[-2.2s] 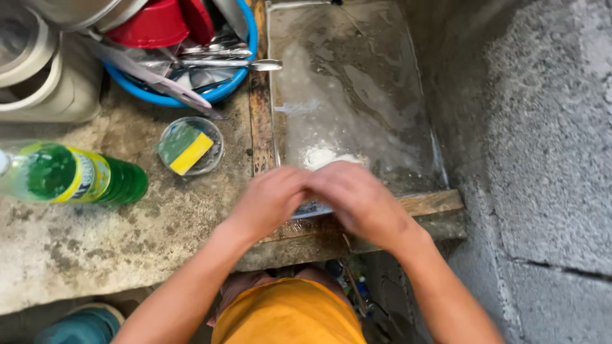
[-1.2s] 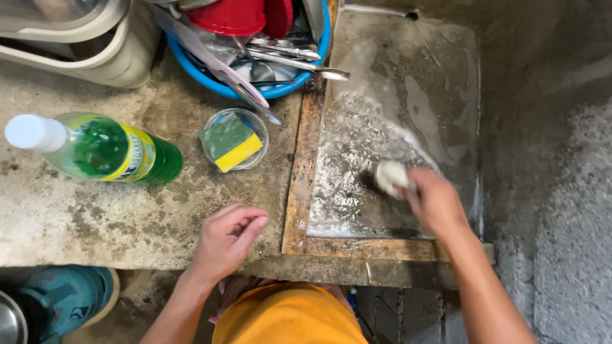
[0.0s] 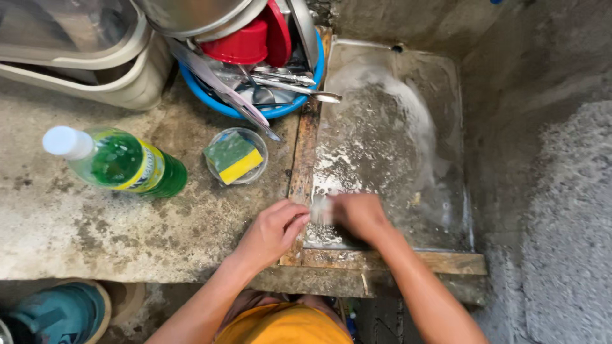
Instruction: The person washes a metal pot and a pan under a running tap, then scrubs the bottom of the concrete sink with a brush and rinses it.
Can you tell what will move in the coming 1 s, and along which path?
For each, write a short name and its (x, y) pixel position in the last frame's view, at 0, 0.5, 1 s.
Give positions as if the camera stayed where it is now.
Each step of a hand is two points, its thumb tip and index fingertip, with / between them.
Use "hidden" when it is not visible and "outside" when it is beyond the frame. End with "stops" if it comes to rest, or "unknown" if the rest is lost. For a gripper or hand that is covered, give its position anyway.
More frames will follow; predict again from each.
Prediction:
white scrub brush: (322, 210) (398, 221) (351, 216)
left hand: (304, 220)/(305, 212) (293, 229)/(294, 223) (311, 218)/(312, 211)
right hand: (336, 212)/(332, 201) (410, 221)/(406, 210) (352, 221)/(359, 205)

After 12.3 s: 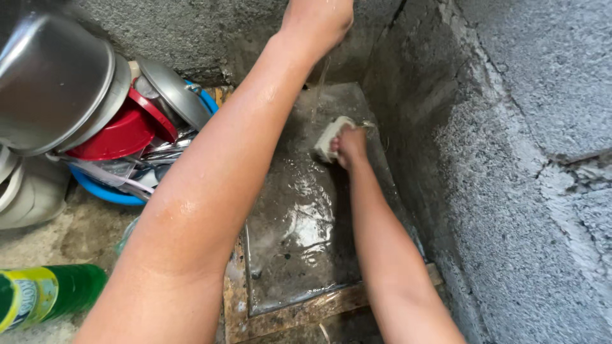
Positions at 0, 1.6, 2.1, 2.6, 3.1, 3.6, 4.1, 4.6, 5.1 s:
white scrub brush: (332, 138) (301, 159) (294, 201) (353, 175) (351, 161) (305, 211) (294, 218) (283, 224) (327, 149)
right hand: (343, 130)/(342, 131) (304, 166)/(308, 166) (304, 203)/(305, 200) (357, 186)/(366, 176) (354, 154)/(359, 157) (308, 218)/(312, 214) (291, 139)/(295, 142) (290, 223)/(296, 219) (329, 152)/(336, 147)

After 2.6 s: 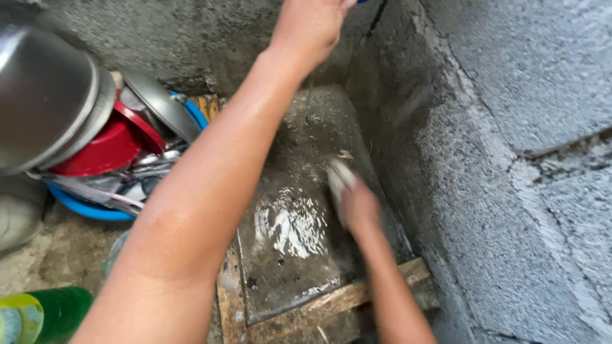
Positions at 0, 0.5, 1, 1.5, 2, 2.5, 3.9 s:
white scrub brush: (340, 180) (338, 166) (294, 216) (283, 223) (273, 230) (314, 155) (264, 237)
right hand: (344, 190)/(353, 180) (340, 159)/(345, 162) (298, 223)/(302, 219) (278, 145)/(282, 149) (280, 228)/(285, 224) (317, 158)/(323, 153) (274, 235)/(276, 231)

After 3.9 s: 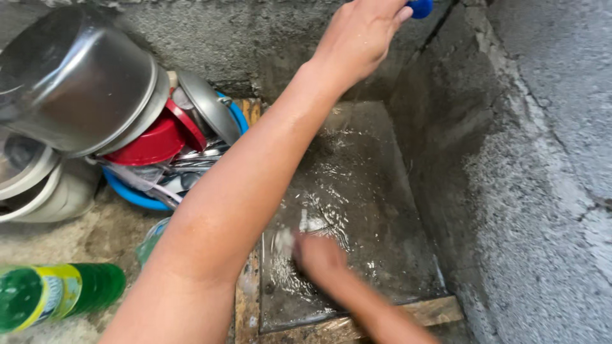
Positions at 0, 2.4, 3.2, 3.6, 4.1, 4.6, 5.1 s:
white scrub brush: (285, 243) (388, 190) (335, 147) (344, 173) (354, 208) (366, 245) (333, 143)
right hand: (295, 243)/(297, 239) (393, 184)/(388, 189) (336, 149)/(340, 148) (277, 243)/(281, 244) (309, 157)/(314, 158) (370, 248)/(372, 237) (328, 145)/(336, 134)

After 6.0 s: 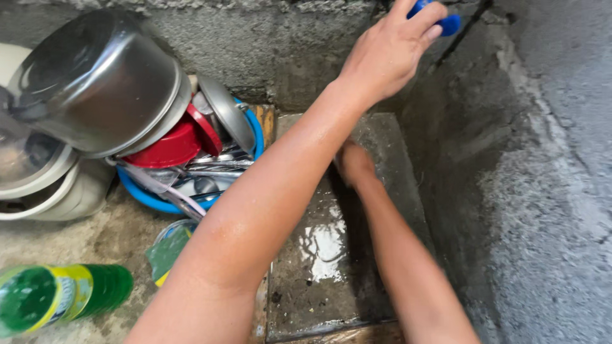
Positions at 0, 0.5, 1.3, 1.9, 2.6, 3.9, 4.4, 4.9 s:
white scrub brush: (380, 211) (402, 245) (421, 270) (364, 147) hidden (373, 179) (294, 221) (369, 175)
blue plastic tap handle: (436, 17) (435, 21) (439, 24) (435, 20) (429, 16) (421, 13) (428, 22) (419, 19)
left hand: (435, 33)/(441, 18) (436, 35)/(441, 16) (435, 33)/(440, 10) (433, 29)/(436, 9) (436, 35)/(439, 14) (444, 27)/(433, 19) (432, 43)/(444, 1) (285, 244)/(284, 240)
right hand: (338, 150)/(343, 144) (405, 241)/(414, 243) (427, 259)/(420, 264) (376, 134)/(371, 137) (315, 198)/(325, 200) (382, 166)/(379, 174) (305, 214)/(304, 229) (373, 179)/(382, 166)

